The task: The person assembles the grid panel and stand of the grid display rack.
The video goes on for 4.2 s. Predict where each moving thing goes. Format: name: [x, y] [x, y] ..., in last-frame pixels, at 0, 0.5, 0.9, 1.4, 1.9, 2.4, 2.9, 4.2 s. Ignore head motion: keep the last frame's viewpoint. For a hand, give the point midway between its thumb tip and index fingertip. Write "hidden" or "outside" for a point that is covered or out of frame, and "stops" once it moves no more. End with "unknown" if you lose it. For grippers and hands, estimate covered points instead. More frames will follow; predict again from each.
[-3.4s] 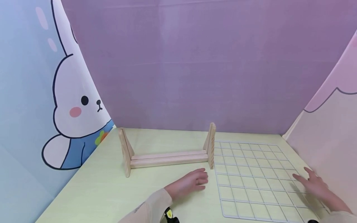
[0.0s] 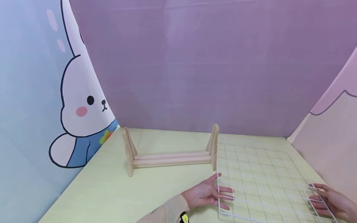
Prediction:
white wire grid panel: [263, 181] [265, 171] [265, 167] [267, 162] [268, 159] [268, 156] stops
left hand: [220, 185] [222, 180] [222, 179] [223, 175] [222, 173] [222, 174] stops

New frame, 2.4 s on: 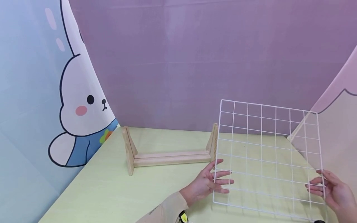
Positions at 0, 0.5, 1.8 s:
right hand: [320, 172] [319, 169] [303, 156]

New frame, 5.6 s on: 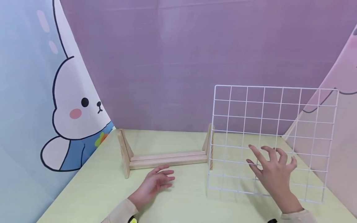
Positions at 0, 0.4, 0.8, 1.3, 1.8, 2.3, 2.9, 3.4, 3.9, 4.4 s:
white wire grid panel: [269, 144] [272, 144] [276, 143] [281, 144] [281, 143] [280, 143] [279, 140] [277, 137] [275, 137] [271, 132]
wooden rack stand: [168, 160] [168, 160] [168, 160] [168, 160] [168, 160] [168, 160] [173, 159] [178, 160] [183, 161] [189, 161]
left hand: [168, 172] [148, 171] [123, 165] [121, 163] [123, 162] [124, 161] [128, 160] [134, 161] [140, 161] [146, 161]
right hand: [249, 153] [251, 153] [255, 152] [260, 151] [260, 151] [258, 151] [259, 148] [256, 146] [255, 146] [251, 141]

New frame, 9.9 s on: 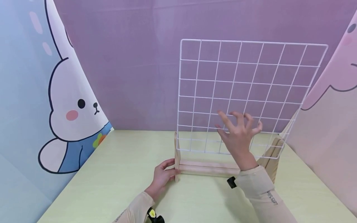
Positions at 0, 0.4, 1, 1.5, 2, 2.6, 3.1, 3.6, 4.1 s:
white wire grid panel: [237, 106] [238, 103] [238, 99] [239, 97] [241, 94] [239, 91] [239, 91] [239, 91] [237, 94]
right hand: [217, 117] [217, 114] [218, 110] [218, 107] [219, 104] [218, 102] [217, 101] [217, 101] [216, 104]

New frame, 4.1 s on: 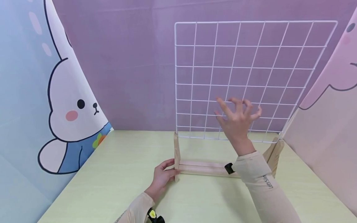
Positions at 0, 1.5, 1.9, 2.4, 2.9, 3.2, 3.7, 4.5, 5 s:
white wire grid panel: [238, 93] [232, 105] [232, 106] [232, 111] [230, 116] [229, 118] [229, 121] [228, 126] [228, 129]
right hand: [216, 103] [213, 114] [214, 116] [214, 119] [214, 124] [214, 126] [215, 130] [215, 134] [214, 138]

